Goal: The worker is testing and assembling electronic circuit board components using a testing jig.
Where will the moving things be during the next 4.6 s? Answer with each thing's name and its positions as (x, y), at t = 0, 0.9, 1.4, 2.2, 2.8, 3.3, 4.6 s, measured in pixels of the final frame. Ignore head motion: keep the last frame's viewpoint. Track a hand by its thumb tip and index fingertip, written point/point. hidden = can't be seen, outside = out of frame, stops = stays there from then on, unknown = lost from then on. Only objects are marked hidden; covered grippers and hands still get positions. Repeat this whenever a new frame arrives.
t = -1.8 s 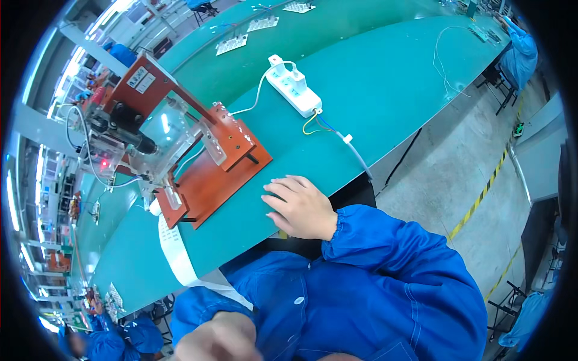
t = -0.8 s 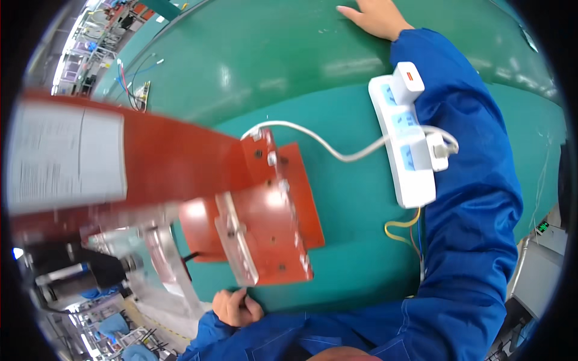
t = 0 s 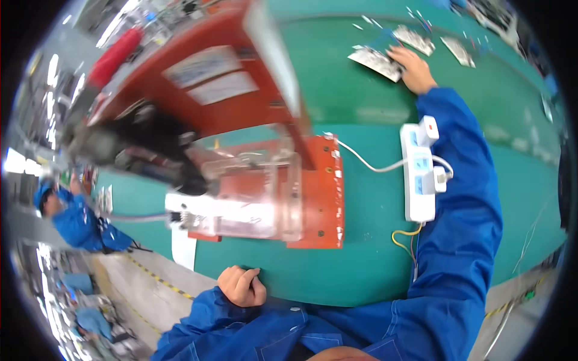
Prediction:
green and white circuit board with wires: (375, 63) (464, 290) outside (241, 213) (250, 202) (235, 215) (235, 215)
left hand: (250, 278)/(254, 271) (261, 294)/(253, 284) (255, 326)/(255, 317) (120, 194)/(95, 166) outside (177, 227)/(158, 212) (179, 239)/(173, 223)
right hand: (406, 69)/(389, 50) (518, 274)/(516, 267) (311, 309)/(305, 291) (255, 191)/(269, 209) (264, 190)/(265, 194) (283, 268)/(287, 227) (237, 271)/(231, 266)

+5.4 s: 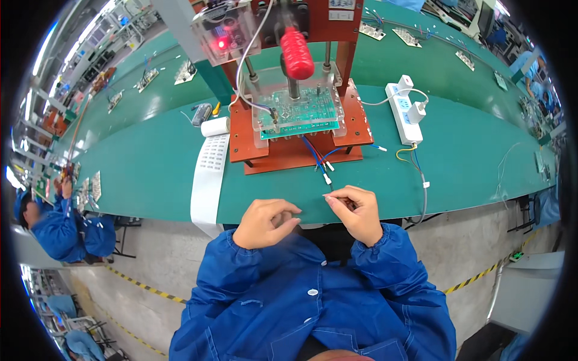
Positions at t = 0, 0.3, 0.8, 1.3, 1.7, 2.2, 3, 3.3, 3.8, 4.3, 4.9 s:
green and white circuit board with wires: (300, 116) (300, 116) (300, 116) (300, 116) (299, 114) (297, 115) (308, 214) (308, 216) (307, 218) (308, 217) (316, 212)
left hand: (293, 219)/(296, 211) (296, 224)/(298, 215) (296, 221)/(298, 214) (298, 220)/(300, 212) (299, 217)/(298, 212) (266, 213)/(271, 207) (302, 238)/(297, 188) (304, 241)/(298, 190) (303, 241)/(296, 189) (302, 239)/(297, 191) (302, 242)/(308, 217)
right hand: (329, 201)/(328, 197) (332, 196)/(326, 196) (295, 26)/(310, 1) outside (329, 134)/(311, 122) (329, 127)/(313, 118) (341, 195)/(342, 192) (339, 198)/(340, 196) (336, 199)/(337, 196) (341, 198)/(341, 190) (350, 202)/(345, 190)

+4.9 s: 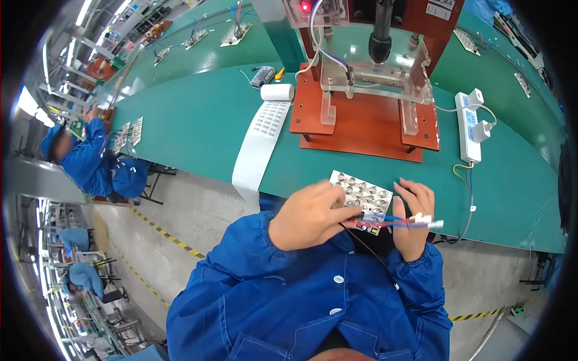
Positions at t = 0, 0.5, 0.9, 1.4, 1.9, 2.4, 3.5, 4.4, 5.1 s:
green and white circuit board with wires: (359, 200) (216, 138) (236, 30) (282, 17) (282, 17) (282, 17) (282, 17) hidden hidden
green and white circuit board with wires: (449, 25) (449, 25) (449, 25) (449, 25) (449, 25) (435, 39) (544, 151) (361, 300) (365, 188)
left hand: (341, 229)/(355, 206) (199, 127)/(205, 132) (233, 22)/(228, 10) (288, 178)/(289, 178) (275, 192)/(275, 191) (276, 188)/(278, 188) (309, 191)/(313, 184) (325, 249)/(386, 224) (340, 202)/(343, 145)
right hand: (398, 201)/(396, 187) (393, 197)/(392, 195) (392, 197)/(392, 196) (495, 127)/(496, 123) (437, 48)/(440, 32) (433, 49)/(419, 41) (555, 152)/(551, 148) (399, 218)/(376, 188) (332, 214)/(328, 190)

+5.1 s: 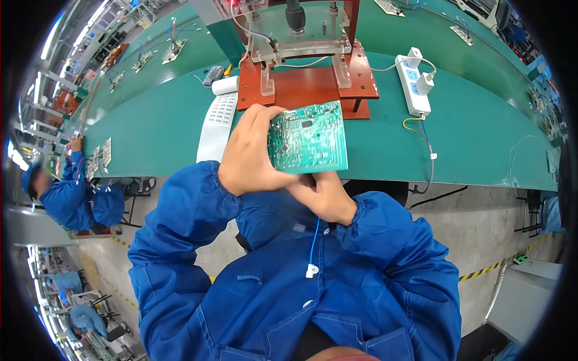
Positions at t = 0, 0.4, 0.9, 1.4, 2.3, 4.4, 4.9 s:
green and white circuit board with wires: (307, 138) (317, 102) (302, 69) stops
red-handled lever of testing jig: hidden hidden hidden hidden hidden (308, 2) outside
left hand: (296, 167)/(286, 113) (291, 136)/(280, 74) unknown
right hand: (291, 181)/(283, 160) (313, 122)/(304, 143) (295, 79)/(297, 105) (300, 78)/(306, 104) (337, 259)/(309, 211) (300, 14)/outside unknown

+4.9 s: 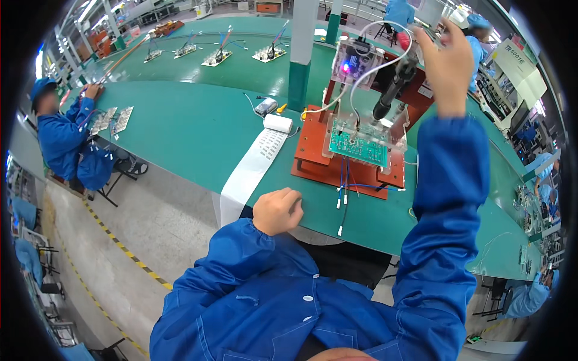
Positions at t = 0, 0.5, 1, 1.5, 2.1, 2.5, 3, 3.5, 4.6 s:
green and white circuit board with wires: (359, 147) (359, 142) (334, 222) (332, 224) (332, 224) (332, 221) (342, 219) (455, 169) (482, 151)
green and white circuit board with wires: hidden hidden hidden hidden hidden hidden (414, 93) (414, 93) (406, 103)
left hand: (297, 201)/(298, 199) (296, 203)/(297, 200) (310, 242)/(328, 201) (314, 244)/(330, 205) (313, 245)/(327, 206) (313, 240)/(327, 203) (313, 237)/(321, 190) (288, 213)/(295, 202) (283, 218)/(286, 209)
right hand: (426, 30)/(443, 24) (376, 161)/(372, 153) (350, 206)/(345, 192) (357, 220)/(356, 219) (354, 222)/(358, 220) (354, 229)/(355, 217) (342, 249)/(355, 209) (448, 173)/(468, 170) (406, 117)/(409, 117)

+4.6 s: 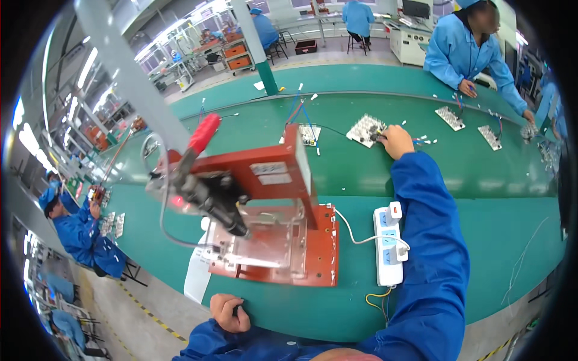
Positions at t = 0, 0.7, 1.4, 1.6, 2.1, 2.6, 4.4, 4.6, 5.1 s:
green and white circuit board with wires: (366, 131) (304, 296) outside (229, 340) (241, 300) (259, 256) (256, 252) stops
left hand: (240, 308)/(239, 301) (236, 310)/(241, 314) (252, 344)/(239, 313) (254, 314)/(232, 276) (227, 295)/(212, 258) (140, 156)/(148, 144) (216, 258)/(212, 231) (209, 260)/(203, 233) (237, 295)/(239, 291)
right hand: (381, 142)/(386, 139) (404, 275)/(406, 267) (264, 344)/(253, 331) (257, 316)/(259, 299) (267, 274)/(263, 282) (263, 241)/(269, 257) (213, 256)/(211, 251) (216, 263)/(214, 259) (255, 309)/(249, 304)

